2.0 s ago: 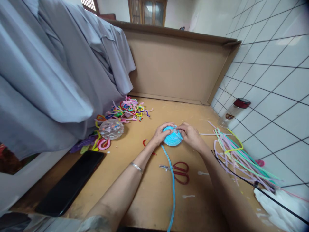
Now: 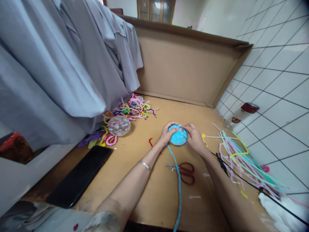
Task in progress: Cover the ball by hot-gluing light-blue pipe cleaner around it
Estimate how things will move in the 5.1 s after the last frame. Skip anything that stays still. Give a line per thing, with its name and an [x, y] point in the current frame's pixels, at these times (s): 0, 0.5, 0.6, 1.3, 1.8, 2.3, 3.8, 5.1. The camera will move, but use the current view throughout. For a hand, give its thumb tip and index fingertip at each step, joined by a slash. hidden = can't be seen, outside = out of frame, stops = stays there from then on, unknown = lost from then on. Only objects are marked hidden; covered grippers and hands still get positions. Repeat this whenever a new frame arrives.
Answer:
left hand: [177, 131]/[178, 126] [177, 131]/[178, 126] [177, 130]/[178, 125] [177, 130]/[178, 125] [177, 130]/[177, 125] [177, 130]/[177, 125] [178, 130]/[179, 123] [182, 140]/[182, 128]
right hand: [187, 133]/[177, 126] [185, 133]/[175, 128] [185, 133]/[175, 127] [186, 133]/[176, 127] [186, 131]/[177, 126] [187, 130]/[178, 127] [180, 130]/[175, 128] [184, 132]/[181, 132]

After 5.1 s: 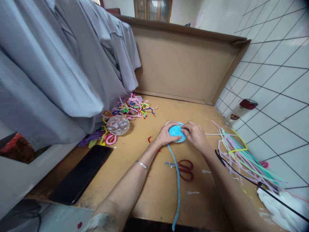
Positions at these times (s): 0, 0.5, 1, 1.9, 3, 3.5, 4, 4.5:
left hand: [180, 138]/[180, 126] [181, 139]/[180, 126] [179, 133]/[180, 127] [178, 129]/[179, 126] [176, 129]/[178, 124] [177, 128]/[177, 124] [177, 127]/[178, 127] [183, 143]/[180, 125]
right hand: [182, 129]/[179, 130] [183, 129]/[179, 130] [184, 131]/[178, 132] [183, 131]/[177, 133] [186, 129]/[176, 126] [185, 130]/[175, 126] [184, 129]/[180, 128] [184, 137]/[183, 130]

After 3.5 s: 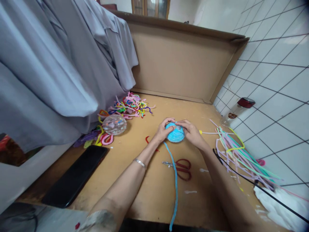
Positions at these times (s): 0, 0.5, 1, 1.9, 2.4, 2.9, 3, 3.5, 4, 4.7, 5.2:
yellow hot glue gun: [200, 132] [200, 132] [200, 132] hidden hidden [197, 133] [195, 133] [201, 121] [195, 118] [192, 119] [192, 119]
left hand: [174, 127]/[174, 123] [174, 126]/[176, 126] [181, 143]/[178, 124] [181, 141]/[181, 126] [180, 136]/[179, 125] [178, 131]/[174, 122] [177, 131]/[174, 121] [177, 130]/[173, 121] [177, 132]/[175, 123] stops
right hand: [183, 129]/[173, 125] [182, 128]/[178, 127] [182, 136]/[181, 129] [179, 127]/[180, 129] [181, 126]/[180, 124] [191, 131]/[199, 135] [190, 133]/[198, 135] [201, 124]/[209, 123] [196, 123]/[201, 123] [194, 124]/[198, 123] [194, 124]/[198, 123]

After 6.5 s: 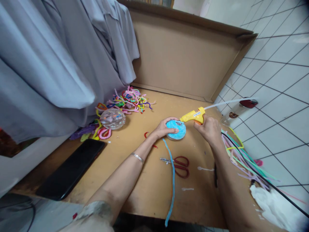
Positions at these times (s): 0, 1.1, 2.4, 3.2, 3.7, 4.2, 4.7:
yellow hot glue gun: [195, 116] [195, 116] [195, 116] [194, 116] [200, 114] [194, 127] [193, 127]
right hand: [196, 122]/[200, 122] [196, 122]/[200, 122] [197, 122]/[200, 122] [196, 122]/[200, 122] [199, 120]/[203, 121] [193, 130]/[200, 129] [183, 121]/[183, 119]

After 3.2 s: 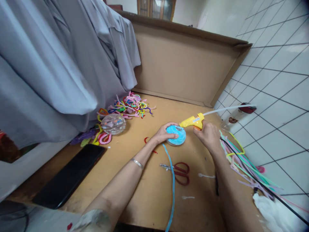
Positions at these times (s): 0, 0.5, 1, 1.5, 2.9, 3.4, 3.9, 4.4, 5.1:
yellow hot glue gun: [194, 122] [199, 120] [194, 133] [191, 133] stops
left hand: [178, 138]/[178, 126] [178, 137]/[178, 126] [179, 138]/[178, 127] [180, 138]/[179, 127] [178, 129]/[180, 128] [177, 129]/[180, 128] stops
right hand: [196, 128]/[200, 127] [198, 126]/[203, 126] [193, 135]/[200, 134] [183, 127]/[182, 125] [183, 133]/[177, 133] [182, 133]/[176, 133] [181, 134]/[176, 135] [185, 131]/[178, 130] [184, 132]/[176, 129]

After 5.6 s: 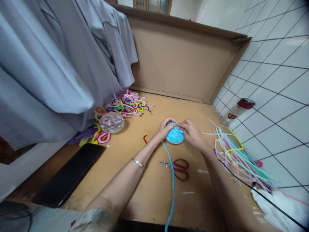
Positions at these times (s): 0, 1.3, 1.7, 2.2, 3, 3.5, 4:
left hand: [174, 126]/[175, 123] [174, 125]/[175, 124] [174, 126]/[175, 124] [174, 126]/[175, 123] [174, 126]/[175, 126] [173, 125]/[177, 126] [181, 142]/[178, 126]

